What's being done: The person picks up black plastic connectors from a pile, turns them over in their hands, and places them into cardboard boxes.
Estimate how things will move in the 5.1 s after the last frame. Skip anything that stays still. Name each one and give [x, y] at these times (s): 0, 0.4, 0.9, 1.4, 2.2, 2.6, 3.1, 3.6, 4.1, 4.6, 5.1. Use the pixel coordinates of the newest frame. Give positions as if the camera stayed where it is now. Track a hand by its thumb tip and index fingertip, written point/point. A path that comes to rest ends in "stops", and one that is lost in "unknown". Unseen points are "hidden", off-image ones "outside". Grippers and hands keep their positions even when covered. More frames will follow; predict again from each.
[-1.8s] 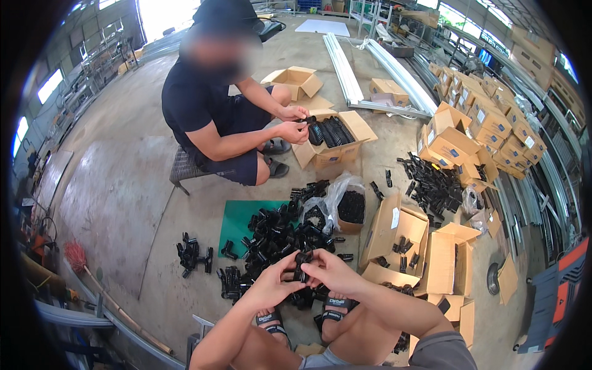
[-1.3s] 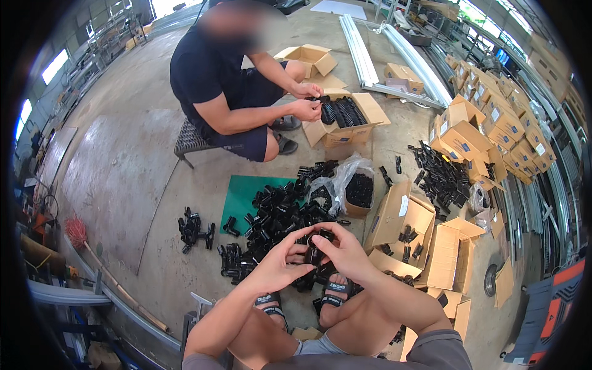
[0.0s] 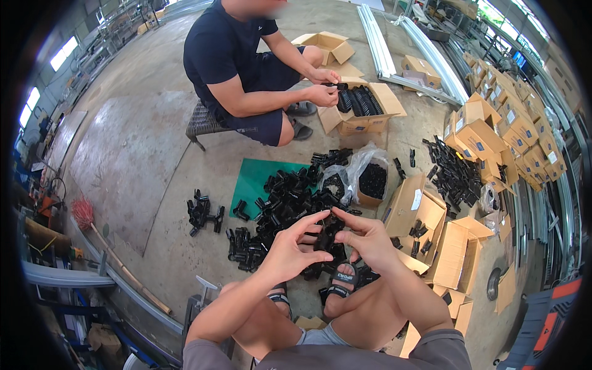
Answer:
black plastic pipe connector: [328, 235] [331, 239] [333, 240] [332, 246] [313, 254] [303, 252] [281, 273] [278, 281] [285, 273] [311, 228] [333, 205]
left hand: [330, 258]/[326, 211] [333, 265]/[332, 215] [335, 268]/[333, 218] [333, 272]/[334, 226] [318, 274]/[317, 230] [306, 273]/[301, 229] [290, 294]/[279, 252] [289, 298]/[277, 261] [293, 288]/[286, 252] [310, 246]/[322, 203] [323, 229]/[336, 185]
right hand: [338, 235]/[334, 210] [335, 246]/[337, 213] [335, 250]/[339, 216] [333, 256]/[339, 223] [316, 237]/[313, 227] [310, 232]/[304, 224] [382, 165]/[382, 163] [397, 151]/[398, 150] [398, 176]/[398, 173] [379, 179]/[376, 170] [335, 217]/[331, 210]

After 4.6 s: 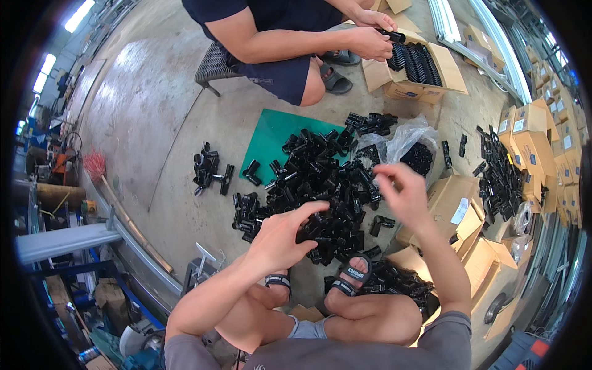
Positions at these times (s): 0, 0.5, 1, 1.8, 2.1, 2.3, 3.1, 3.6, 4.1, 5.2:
black plastic pipe connector: [313, 228] [335, 205] [336, 209] [304, 218] [303, 211] [299, 213] [311, 194] [337, 218] [340, 210] [341, 212]
left hand: [312, 245]/[324, 202] [324, 229]/[338, 184] [329, 227]/[339, 189] [305, 233]/[297, 216] [305, 234]/[292, 216] [301, 230]/[290, 214] [311, 215]/[297, 195] [337, 246]/[320, 217] [340, 239]/[323, 212] [339, 242]/[322, 213]
right hand: [381, 179]/[379, 170] [337, 217]/[333, 210] [343, 217]/[340, 210] [377, 161]/[378, 161] [354, 168]/[355, 167] [348, 167]/[349, 163] [365, 175]/[366, 171] [359, 231]/[360, 217] [360, 224]/[363, 210] [357, 228]/[360, 218]

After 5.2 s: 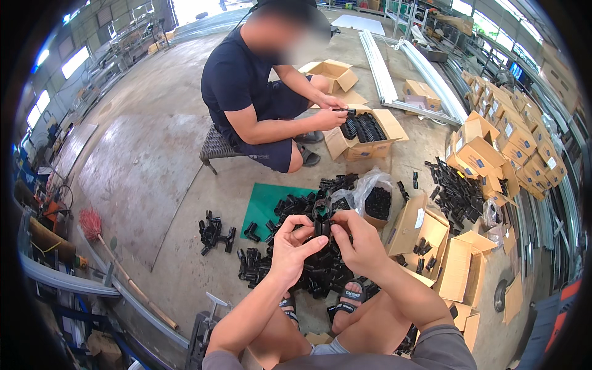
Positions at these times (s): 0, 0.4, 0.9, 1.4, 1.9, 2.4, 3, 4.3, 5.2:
black plastic pipe connector: [322, 220] [323, 221] [325, 223] [339, 240] hidden hidden hidden hidden hidden
black plastic pipe connector: [430, 264] [430, 264] [430, 264] [430, 264] [430, 264] [430, 264] [427, 266] [423, 266] [429, 225]
left hand: [325, 241]/[310, 224] [326, 241]/[311, 225] [327, 244]/[312, 227] [339, 261]/[330, 241] [316, 272]/[318, 249] [315, 267]/[316, 251] [322, 268]/[324, 252] [322, 268]/[324, 254] [357, 262]/[358, 243]
right hand: [335, 228]/[336, 221] [335, 230]/[338, 224] [336, 230]/[341, 228] [333, 227]/[333, 224] [398, 295]/[405, 302] [412, 265]/[429, 262] [421, 268]/[426, 268] [419, 271]/[424, 268] [420, 235]/[416, 237]

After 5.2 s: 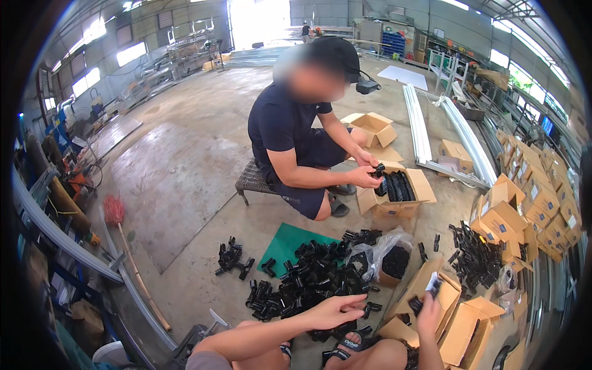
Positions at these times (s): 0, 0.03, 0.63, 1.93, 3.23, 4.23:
black plastic pipe connector: [435, 288] [432, 282] [342, 273] [324, 288] [329, 286] [325, 278]
left hand: [360, 313]/[365, 296] [365, 311]/[370, 294] [321, 276]/[325, 259] [329, 280]/[330, 272] [334, 297]/[334, 270] [321, 277]/[318, 261]
right hand: [426, 297]/[423, 298] [419, 293]/[417, 294] [355, 270]/[351, 259] [336, 283]/[334, 275] [340, 287]/[342, 272] [328, 299]/[333, 276]

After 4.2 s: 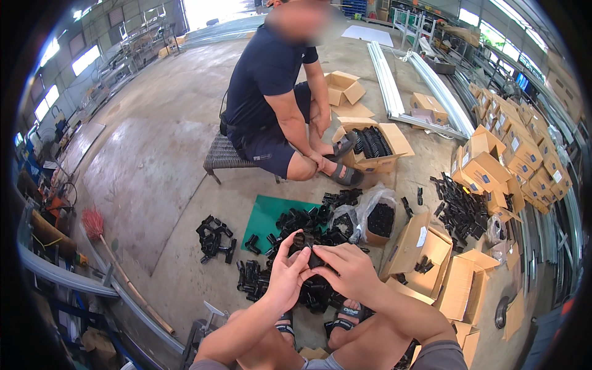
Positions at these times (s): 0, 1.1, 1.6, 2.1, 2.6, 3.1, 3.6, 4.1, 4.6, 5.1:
black plastic pipe connector: [311, 253] [300, 246] [295, 241] [293, 247] [309, 250] [334, 237] [320, 262] [314, 261] [298, 258] [293, 255]
left hand: [306, 250]/[300, 232] [305, 258]/[295, 230] [303, 252]/[285, 224] [301, 264]/[290, 235] [311, 262]/[308, 235] [316, 272]/[321, 234] [317, 284]/[321, 236] [313, 278]/[309, 250] [299, 267]/[289, 255] [295, 270]/[285, 257]
right hand: [318, 273]/[319, 248] [315, 263]/[310, 244] [392, 197]/[391, 195] [369, 226]/[371, 226] [375, 222]/[376, 221] [351, 235]/[350, 230] [321, 272]/[318, 269] [326, 259]/[321, 255] [363, 221]/[362, 220] [350, 231]/[350, 233]

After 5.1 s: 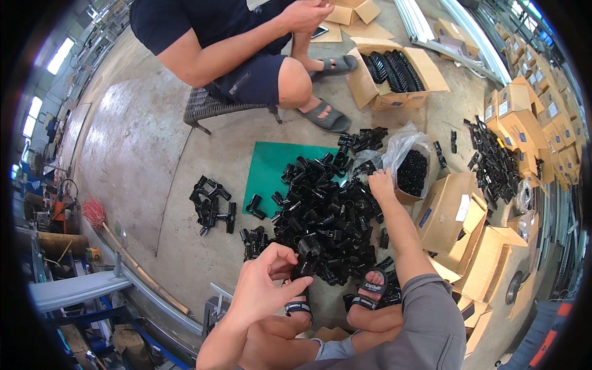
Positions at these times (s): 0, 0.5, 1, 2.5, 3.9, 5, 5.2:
black plastic pipe connector: [305, 257] [304, 249] [334, 266] [346, 288] [345, 285] [360, 281] [351, 281]
left hand: [308, 278]/[293, 261] [311, 267]/[293, 249] [339, 293]/[314, 270] [347, 313]/[325, 289] [345, 309]/[323, 287] [352, 311]/[334, 288] [349, 312]/[332, 289]
right hand: [373, 180]/[374, 181] [366, 174]/[366, 171] [355, 276]/[353, 261] [369, 293]/[371, 282] [360, 292]/[368, 283] [372, 298]/[374, 292] [369, 292]/[370, 285]

